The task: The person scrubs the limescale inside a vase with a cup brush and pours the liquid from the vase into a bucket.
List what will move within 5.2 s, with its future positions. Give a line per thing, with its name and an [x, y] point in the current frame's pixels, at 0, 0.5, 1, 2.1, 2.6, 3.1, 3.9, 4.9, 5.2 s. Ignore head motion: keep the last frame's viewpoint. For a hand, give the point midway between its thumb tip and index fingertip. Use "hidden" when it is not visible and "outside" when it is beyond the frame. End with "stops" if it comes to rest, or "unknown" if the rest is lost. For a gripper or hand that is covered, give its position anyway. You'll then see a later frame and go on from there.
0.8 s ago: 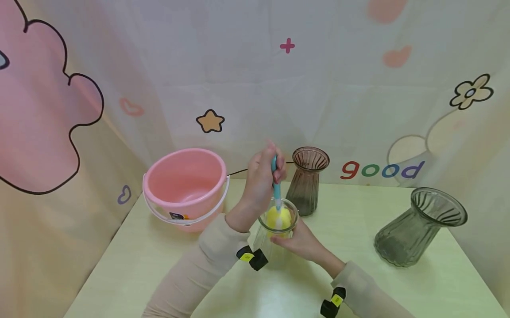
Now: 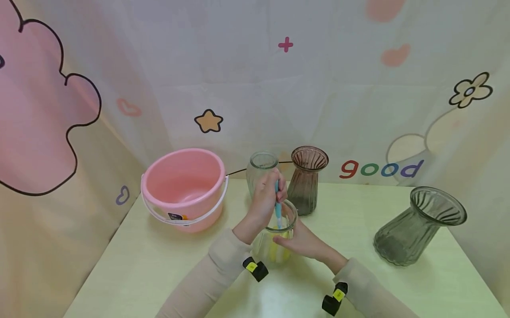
yellow sponge cup brush with blue handle: [280, 222] [279, 220] [276, 199] [278, 220] [279, 219] [277, 198] [280, 219] [277, 205] [274, 199]
left hand: [279, 179] [281, 176] [276, 155] [278, 179] [282, 177] [281, 155] [285, 178] [277, 161] [270, 154]

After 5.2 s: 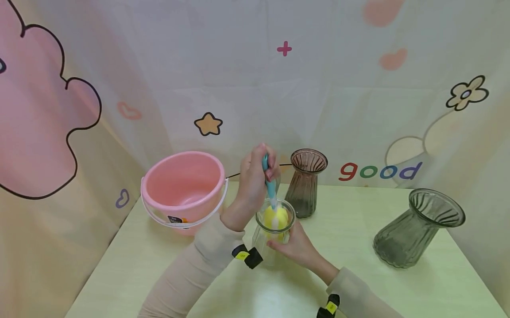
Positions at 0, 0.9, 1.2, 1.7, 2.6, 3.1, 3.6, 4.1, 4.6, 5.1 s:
yellow sponge cup brush with blue handle: [273, 201] [278, 221] [278, 222] [278, 212] [276, 215] [277, 217] [277, 208] [275, 200] [279, 215] [280, 217]
left hand: [270, 156] [277, 179] [277, 181] [278, 170] [274, 174] [275, 177] [274, 165] [268, 157] [274, 176] [277, 181]

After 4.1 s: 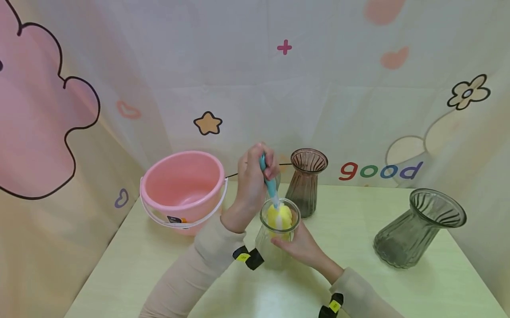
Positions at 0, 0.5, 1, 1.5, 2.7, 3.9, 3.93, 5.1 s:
yellow sponge cup brush with blue handle: [275, 201] [279, 215] [280, 218] [283, 217] [284, 222] [269, 179] [269, 177] [212, 238]
left hand: [268, 157] [274, 176] [277, 181] [280, 174] [286, 182] [263, 124] [262, 121] [249, 177]

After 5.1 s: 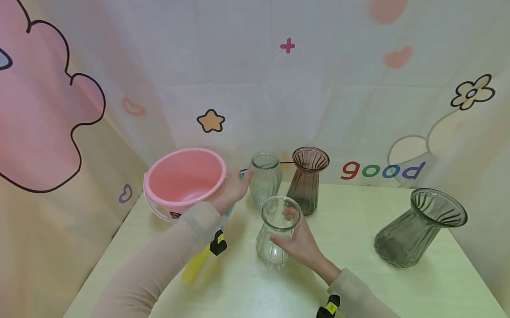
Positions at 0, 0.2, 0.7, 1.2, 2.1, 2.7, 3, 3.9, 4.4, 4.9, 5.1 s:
yellow sponge cup brush with blue handle: [214, 234] [210, 247] [217, 254] [224, 242] stops
clear glass vase with flared neck: [277, 233] [276, 233] [277, 233] [277, 234] [277, 233] [277, 233] [276, 233] [270, 228] [259, 193] [245, 158] [243, 150]
left hand: [251, 175] [253, 186] [246, 189] [244, 200] [245, 200] [254, 196] [249, 191] [161, 172] [157, 177] stops
right hand: [277, 219] [277, 220] [278, 219] [278, 219] [278, 219] [277, 219] [277, 218] [269, 211] [253, 183] [227, 156] [222, 155]

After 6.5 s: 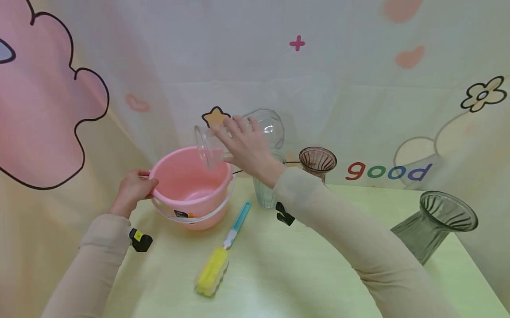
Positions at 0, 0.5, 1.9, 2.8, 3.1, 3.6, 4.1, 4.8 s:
clear glass vase with flared neck: [241, 139] [243, 146] [306, 213] [347, 209] [351, 204] [352, 196] stops
left hand: [163, 176] [189, 159] [303, 209] [337, 205] [340, 200] [341, 194] [333, 210] [358, 243]
right hand: [223, 146] [233, 140] [303, 199] [345, 195] [350, 190] [353, 183] [353, 195] [414, 233]

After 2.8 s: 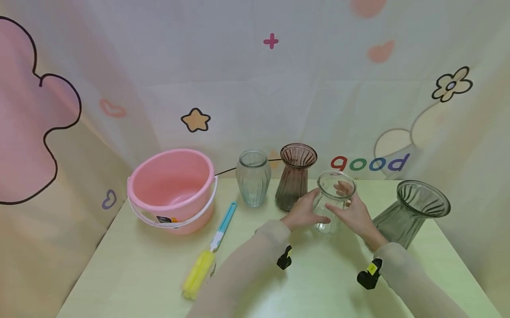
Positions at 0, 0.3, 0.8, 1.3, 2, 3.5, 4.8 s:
clear glass vase with flared neck: [330, 203] [333, 198] [334, 190] stops
dark gray ribbed glass vase: [404, 219] [404, 219] [404, 219] [404, 219] [404, 219] [370, 231] [270, 228]
left hand: [321, 200] [324, 195] [325, 189] [318, 205] [341, 236] [354, 227] [271, 223]
right hand: [328, 190] [332, 185] [336, 177] [336, 189] [393, 223] [362, 218] [269, 217]

